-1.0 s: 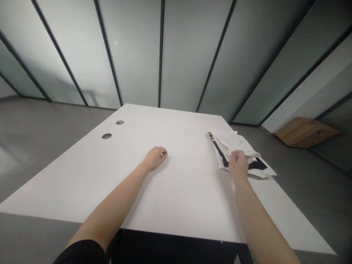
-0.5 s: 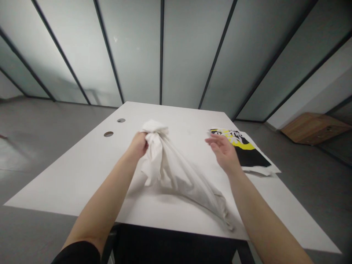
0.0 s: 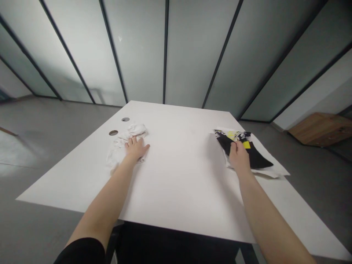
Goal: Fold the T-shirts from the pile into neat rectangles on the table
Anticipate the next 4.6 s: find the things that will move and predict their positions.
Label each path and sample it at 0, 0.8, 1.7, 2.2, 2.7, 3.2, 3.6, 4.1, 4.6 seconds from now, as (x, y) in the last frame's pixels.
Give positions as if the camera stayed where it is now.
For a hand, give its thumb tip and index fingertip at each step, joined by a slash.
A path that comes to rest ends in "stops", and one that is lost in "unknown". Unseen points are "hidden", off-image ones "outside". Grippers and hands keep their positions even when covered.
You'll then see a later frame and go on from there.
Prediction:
off-white T-shirt: (124, 148) (115, 157) stops
black T-shirt with yellow print: (245, 150) (177, 161) (155, 153) (155, 153) (154, 154) (143, 148) (134, 146) (130, 144) (132, 142)
left hand: (148, 145)/(142, 139) (152, 131)/(153, 134) (154, 143)/(143, 134) (149, 144)/(142, 135) (126, 137)/(127, 132) (165, 146)/(158, 139) (147, 146)/(149, 148) (143, 146)/(147, 148) (143, 145)/(149, 146)
right hand: (231, 142)/(228, 145) (182, 176)/(182, 156) (179, 168)/(177, 163) (181, 167)/(178, 163) (190, 161)/(187, 158) (193, 160)/(190, 156) (194, 158)/(192, 156) (200, 156)/(197, 154) (207, 151)/(205, 149)

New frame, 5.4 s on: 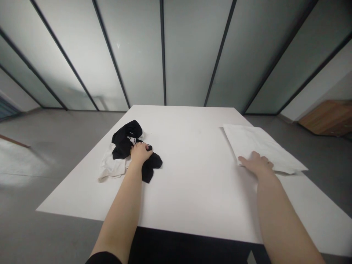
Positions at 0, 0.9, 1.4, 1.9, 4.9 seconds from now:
black T-shirt with yellow print: (134, 147) (111, 155) stops
plain white T-shirt: (259, 149) (236, 186) (201, 172) (181, 162) (111, 143)
plain black T-shirt: hidden (272, 155) (272, 155) (272, 155) (130, 143)
left hand: (149, 152)/(147, 150) (191, 177)/(191, 177) (168, 148)/(167, 147) (157, 138)/(161, 136) (117, 115)/(117, 110)
right hand: (238, 157)/(250, 155) (191, 165)/(190, 155) (181, 180)/(184, 160) (188, 159)/(186, 157) (205, 172)/(206, 157)

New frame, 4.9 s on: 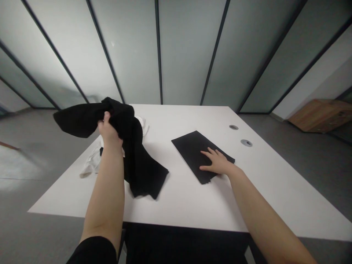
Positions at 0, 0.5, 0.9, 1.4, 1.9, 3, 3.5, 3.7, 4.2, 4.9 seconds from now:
plain black T-shirt: (125, 139) (153, 127) stops
charcoal Nike T-shirt: (200, 155) (195, 169) (173, 158) (142, 134) (134, 130) (130, 143) stops
left hand: (112, 111)/(112, 106) (191, 169)/(189, 160) (133, 109)/(140, 110) (158, 143)/(152, 136) (128, 121)/(127, 126) (171, 143)/(169, 135) (180, 149)/(176, 142) unknown
right hand: (200, 167)/(201, 153) (192, 144)/(191, 147) (197, 146)/(193, 142) (178, 167)/(173, 163) (182, 162)/(178, 160) (188, 148)/(184, 143) (188, 153)/(190, 145) stops

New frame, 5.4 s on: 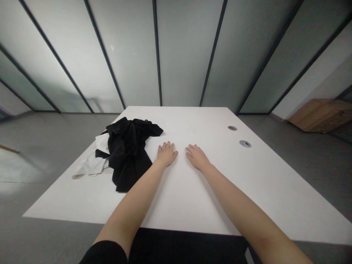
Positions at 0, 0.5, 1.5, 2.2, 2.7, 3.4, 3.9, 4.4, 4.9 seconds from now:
charcoal Nike T-shirt: (126, 146) (126, 146) (126, 146) (178, 152) (194, 165) (192, 170) (187, 168) (187, 163) (175, 166)
left hand: (176, 152)/(173, 145) (171, 149)/(172, 148) (130, 130)/(120, 127) (182, 134)/(184, 135) (173, 154)/(173, 150) (171, 146)/(174, 144) (170, 154)/(166, 149) (167, 149)/(166, 145) (143, 140)/(149, 136)
right hand: (187, 153)/(185, 149) (184, 155)/(179, 156) (187, 152)/(182, 152) (186, 147)/(183, 148) unknown

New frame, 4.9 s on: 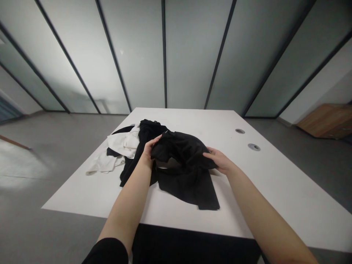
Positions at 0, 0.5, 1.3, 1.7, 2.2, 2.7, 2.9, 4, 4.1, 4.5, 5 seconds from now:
charcoal Nike T-shirt: (187, 166) (191, 164) (190, 171) (192, 167) (193, 167) (195, 167) (198, 163) (198, 166) (198, 167) (198, 168) (202, 171)
right hand: (202, 154)/(200, 149) (218, 144)/(215, 143) (208, 159)/(205, 156) (239, 145)/(238, 142) (235, 144)/(243, 139) (203, 165)/(200, 164) (216, 157)/(213, 157) (233, 155)/(227, 152) (229, 151)/(223, 149) (204, 158)/(202, 150) (206, 161)/(210, 153)

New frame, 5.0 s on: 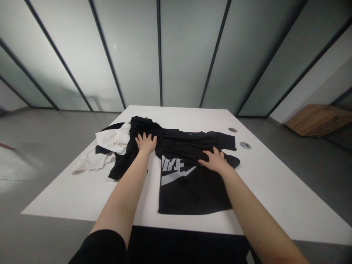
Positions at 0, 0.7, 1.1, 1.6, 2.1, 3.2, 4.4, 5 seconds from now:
charcoal Nike T-shirt: (195, 170) (190, 192) (190, 192) (193, 187) (193, 188) (199, 189) stops
left hand: (156, 137)/(152, 135) (163, 147)/(158, 145) (155, 149)/(156, 147) (170, 146)/(167, 142) (178, 151)/(172, 144) (172, 146)/(169, 140) (160, 142)/(158, 139) (174, 149)/(166, 140)
right hand: (198, 160)/(203, 152) (200, 157)/(202, 163) (210, 155)/(215, 151) (209, 142)/(212, 139) (190, 151)/(193, 144) (203, 149)/(212, 146) (218, 146)/(228, 143) (209, 150)/(216, 144)

